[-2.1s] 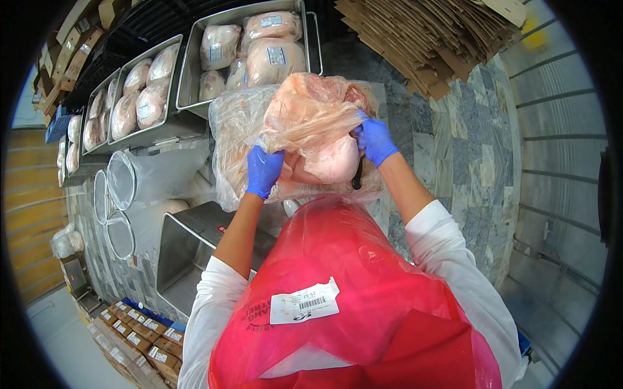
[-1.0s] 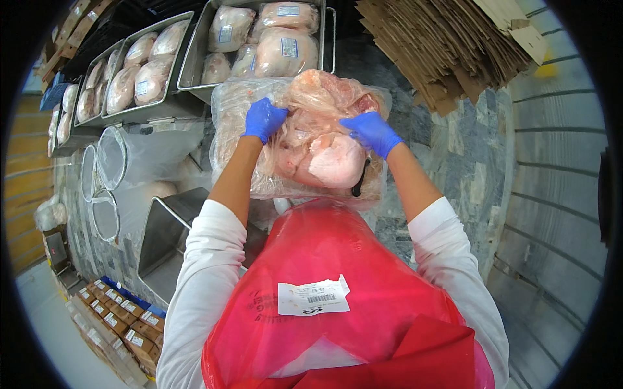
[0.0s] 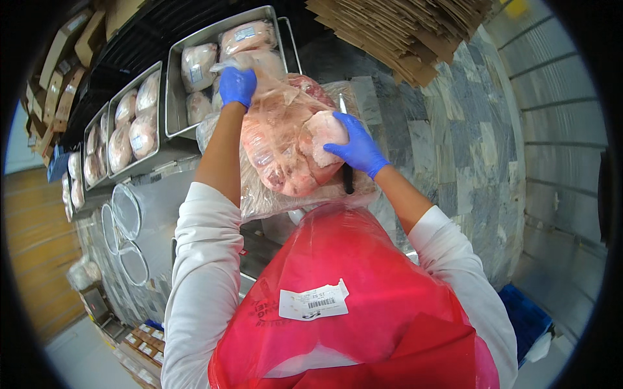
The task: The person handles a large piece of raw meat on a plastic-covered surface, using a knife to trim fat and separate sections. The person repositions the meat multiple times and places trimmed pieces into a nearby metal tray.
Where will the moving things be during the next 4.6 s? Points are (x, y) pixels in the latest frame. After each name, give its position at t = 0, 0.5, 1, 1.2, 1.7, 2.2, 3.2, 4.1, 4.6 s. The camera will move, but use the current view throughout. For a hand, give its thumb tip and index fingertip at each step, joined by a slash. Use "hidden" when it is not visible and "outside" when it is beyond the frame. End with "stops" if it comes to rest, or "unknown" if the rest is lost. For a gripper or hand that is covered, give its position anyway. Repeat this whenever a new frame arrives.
large piece of raw meat: (292, 136) (298, 137) (293, 139) (288, 140) (283, 139) (285, 138) (288, 146) (303, 149) (281, 156)
clear plastic meat wrapper: (263, 102) (278, 118) (271, 137) (270, 150) (268, 157) (269, 156) (276, 157) (284, 165) (267, 183)
left hand: (247, 70)/(240, 71) (305, 109)/(284, 84) (262, 110)/(243, 113) (267, 134)/(236, 134) (269, 148)/(245, 156) (265, 146)/(246, 157) (271, 140)/(240, 134) (268, 146)/(258, 148) (250, 173)/(252, 176)
right hand: (324, 150)/(338, 113) (319, 160)/(351, 124) (318, 127)/(330, 95) (304, 135)/(303, 111) (298, 143)/(296, 136) (291, 128)/(293, 125) (326, 107)/(330, 113) (346, 98)/(345, 103) (295, 119)/(302, 108)

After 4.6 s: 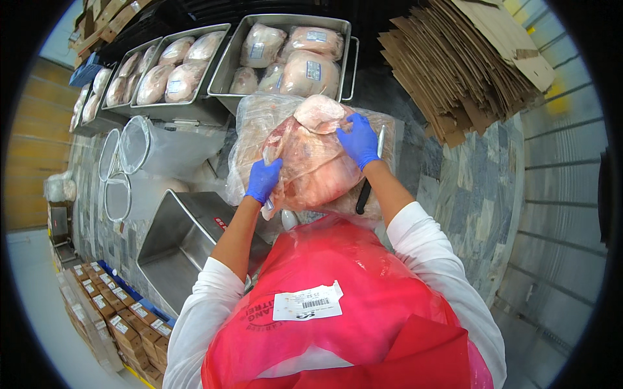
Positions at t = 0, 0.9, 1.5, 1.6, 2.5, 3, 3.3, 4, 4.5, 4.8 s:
large piece of raw meat: (313, 156) (326, 151) (328, 151) (324, 151) (321, 148) stops
black-handled knife: (373, 171) (379, 176) (365, 180) (357, 176) (347, 167) (345, 170) (345, 166) (306, 98) (333, 150) (326, 152)
clear plastic meat wrapper: (290, 175) (298, 174) (303, 166) (303, 164) (304, 168) (299, 166) (303, 162) (308, 168) stops
left hand: (279, 160)/(277, 163) (301, 144)/(293, 149) (301, 140)/(300, 141) (303, 139)/(300, 142) (314, 162)/(309, 163) (311, 160)/(302, 161) (313, 157)/(305, 160) (317, 164)/(311, 164) stops
right hand: (339, 129)/(348, 123) (370, 189)/(381, 189) (382, 217)/(383, 198) (377, 210)/(378, 191) (363, 199)/(362, 181) (359, 203)/(360, 186) (368, 204)/(363, 183) (332, 82)/(330, 77) (367, 168)/(361, 152) (359, 183)/(353, 163)

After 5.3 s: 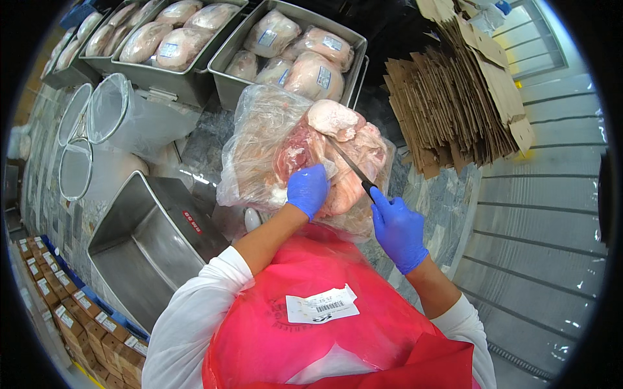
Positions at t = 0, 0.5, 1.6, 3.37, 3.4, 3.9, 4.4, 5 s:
black-handled knife: (356, 171) (354, 128) (351, 163) (377, 187) (377, 186) (359, 172) (369, 121) (385, 175)
clear plastic meat wrapper: (311, 181) (315, 182) (310, 180) (304, 175) (304, 175) (305, 178) (307, 173) (303, 172)
left hand: (324, 178)/(318, 179) (328, 183)/(321, 180) (324, 177)/(316, 175) (340, 172)/(320, 166) (340, 172)/(321, 167) (328, 182)/(323, 179) (330, 179)/(325, 174) (321, 174)/(312, 166)
right hand: (376, 207)/(372, 188) (382, 124)/(376, 118) (372, 202)/(369, 179) (391, 227)/(391, 210) (391, 228)/(391, 211) (379, 211)/(374, 193) (390, 119)/(384, 111) (399, 208)/(399, 194)

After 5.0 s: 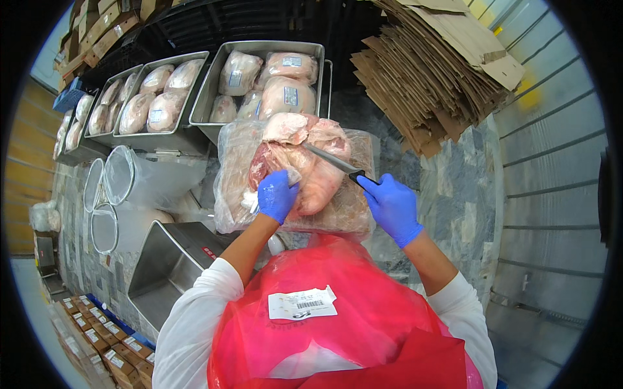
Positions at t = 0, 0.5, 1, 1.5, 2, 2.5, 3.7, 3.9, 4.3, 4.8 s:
black-handled knife: (342, 166) (342, 151) (345, 167) (331, 148) (294, 99) (343, 155) (315, 155) (312, 132) (343, 168) (345, 158)
clear plastic meat wrapper: (279, 187) (280, 188) (281, 189) (280, 188) (281, 190) (275, 178) (270, 173) stops
left hand: (296, 184)/(287, 179) (292, 191)/(286, 175) (292, 195)/(291, 178) (291, 192)/(290, 177) (296, 195)/(293, 176) (276, 182)/(278, 166) (291, 164)/(274, 145) (291, 161)/(273, 142) (289, 159)/(270, 142) (275, 161)/(267, 144)
right hand: (369, 194)/(363, 180) (372, 171)/(362, 160) (367, 195)/(359, 178) (366, 163)/(354, 150) (304, 73)/(296, 70) (366, 173)/(364, 162) (337, 170)/(328, 156) (329, 134)/(325, 131) (367, 197)/(360, 179) (372, 180)/(365, 164)

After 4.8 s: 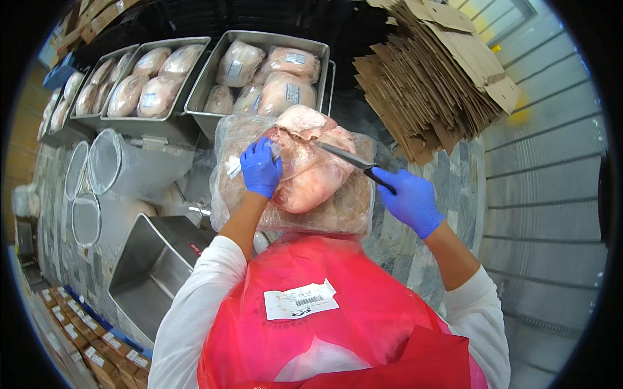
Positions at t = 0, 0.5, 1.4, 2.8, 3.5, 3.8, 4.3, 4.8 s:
black-handled knife: (357, 163) (362, 158) (356, 162) (371, 204) (365, 200) (361, 197) (359, 188) (337, 165)
clear plastic meat wrapper: (273, 168) (269, 160) (270, 154) (275, 156) (277, 170) (278, 181) (282, 174) (283, 178)
left hand: (278, 159)/(271, 141) (269, 148)/(264, 139) (276, 142)/(271, 135) (284, 136)/(276, 135) (296, 168)/(290, 169) (300, 185)/(291, 184) (307, 180)/(300, 175) (306, 190)/(301, 186)
right hand: (382, 187)/(376, 171) (387, 176)/(381, 162) (382, 184)/(378, 167) (384, 228)/(388, 212) (379, 226)/(383, 211) (375, 223)/(379, 208) (380, 216)/(383, 199) (356, 189)/(358, 174)

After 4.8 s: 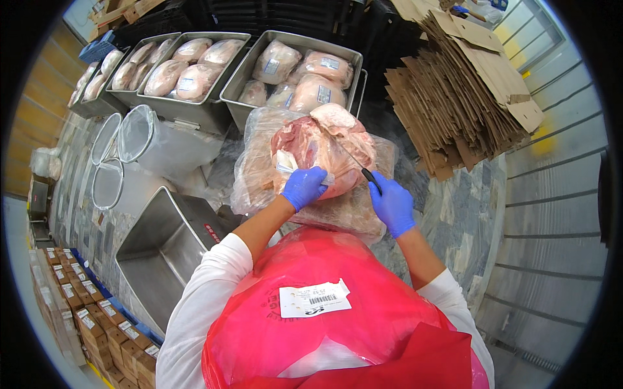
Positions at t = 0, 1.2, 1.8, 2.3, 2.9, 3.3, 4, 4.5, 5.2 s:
large piece of raw meat: (323, 152) (328, 155) (326, 151) (326, 153) (312, 162) (316, 162) (316, 159) (318, 160) (327, 159)
black-handled knife: (357, 162) (383, 200) (399, 185) (396, 199) (392, 209) (368, 197) (375, 187) stops
clear plastic meat wrapper: (305, 169) (301, 149) (309, 170) (314, 183) (257, 195) (288, 205) (315, 216) (327, 210) (325, 203)
left hand: (325, 183)/(321, 179) (310, 138)/(309, 132) (334, 187)/(327, 179) (331, 206)/(330, 201) (250, 200)/(249, 196) (290, 192)/(287, 195) (321, 230)/(316, 222) (323, 211)/(306, 213) (332, 203)/(317, 193)
right hand: (373, 187)/(376, 173) (392, 229)/(399, 214) (401, 217)/(406, 208) (400, 225)/(404, 216) (396, 229)/(399, 223) (368, 220)/(376, 211) (335, 199)/(327, 188) (350, 198)/(345, 198) (353, 194)/(353, 198)

